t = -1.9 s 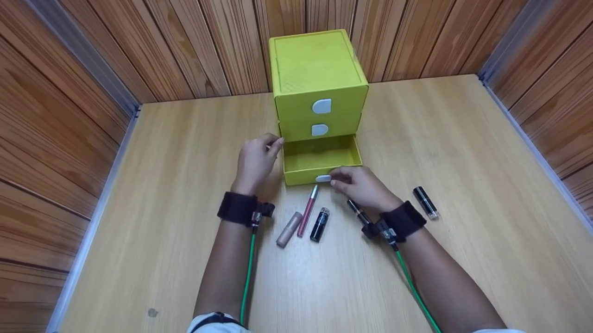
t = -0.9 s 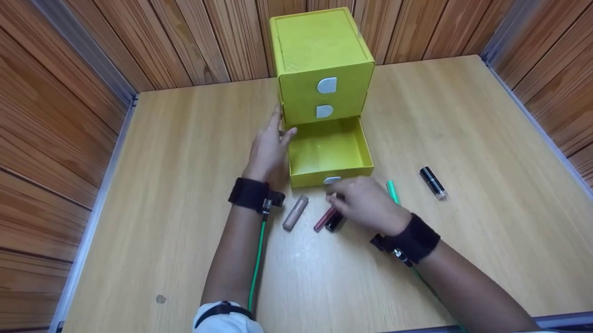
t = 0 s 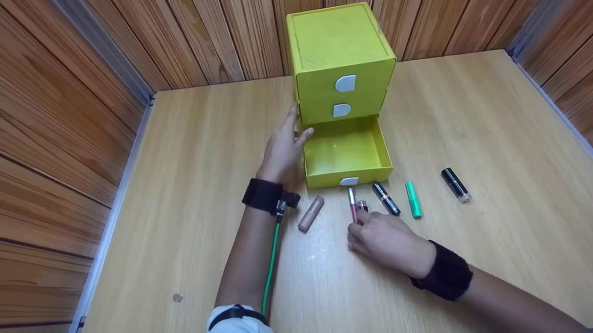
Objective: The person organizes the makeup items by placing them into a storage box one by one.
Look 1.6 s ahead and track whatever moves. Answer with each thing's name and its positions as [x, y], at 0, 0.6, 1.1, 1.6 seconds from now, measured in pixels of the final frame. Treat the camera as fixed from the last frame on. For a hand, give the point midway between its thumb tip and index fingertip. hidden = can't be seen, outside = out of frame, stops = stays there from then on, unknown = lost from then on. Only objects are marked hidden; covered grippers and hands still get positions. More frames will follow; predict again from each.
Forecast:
red lip gloss with silver cap: [354, 211] [361, 212] [358, 199] [342, 158]
green lip balm tube: [413, 200] [413, 200] [429, 195] [437, 185]
black lipstick with clear end: [362, 208] [399, 206] hidden hidden
black lipstick with metallic band: [386, 199] [404, 194] [415, 189] [424, 178]
right hand: [357, 240] [368, 231] [372, 212] [351, 170]

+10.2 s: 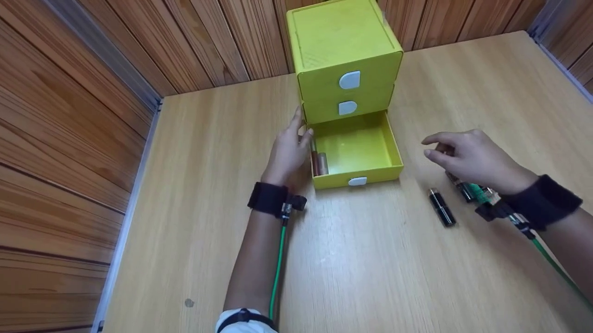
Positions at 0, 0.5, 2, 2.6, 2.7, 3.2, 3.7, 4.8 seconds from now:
green lip balm tube: [478, 192] [478, 192] [461, 175] [460, 162] [456, 160] [445, 157] [424, 154] [360, 145]
right hand: [427, 150] [466, 167] [465, 167] [457, 152] [455, 151] [443, 147] [421, 143] [358, 137]

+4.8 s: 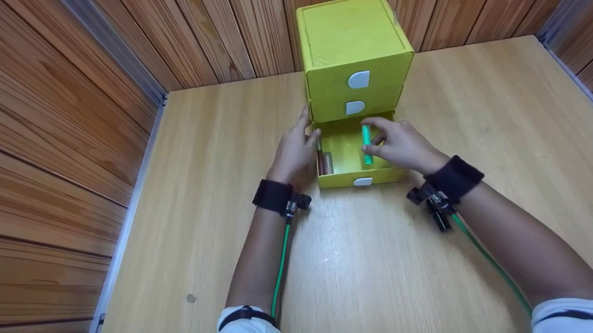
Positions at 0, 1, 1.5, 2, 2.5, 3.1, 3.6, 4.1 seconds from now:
green lip balm tube: [367, 145] [337, 158] [337, 161] stops
right hand: [365, 138] [336, 157] [336, 162] [335, 162] [336, 162] [360, 146] [412, 129] [408, 123]

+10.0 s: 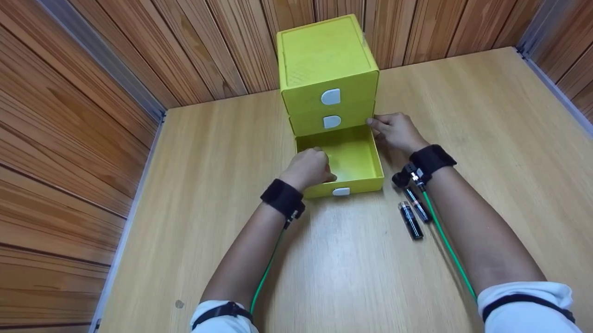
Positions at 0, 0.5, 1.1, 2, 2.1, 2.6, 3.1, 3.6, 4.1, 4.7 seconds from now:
left hand: [335, 180] [333, 167] [301, 122] [295, 117] stops
right hand: [371, 120] [371, 120] [371, 122] [371, 122] [374, 120] [430, 115] [451, 170] [412, 210] [406, 208] [398, 213]

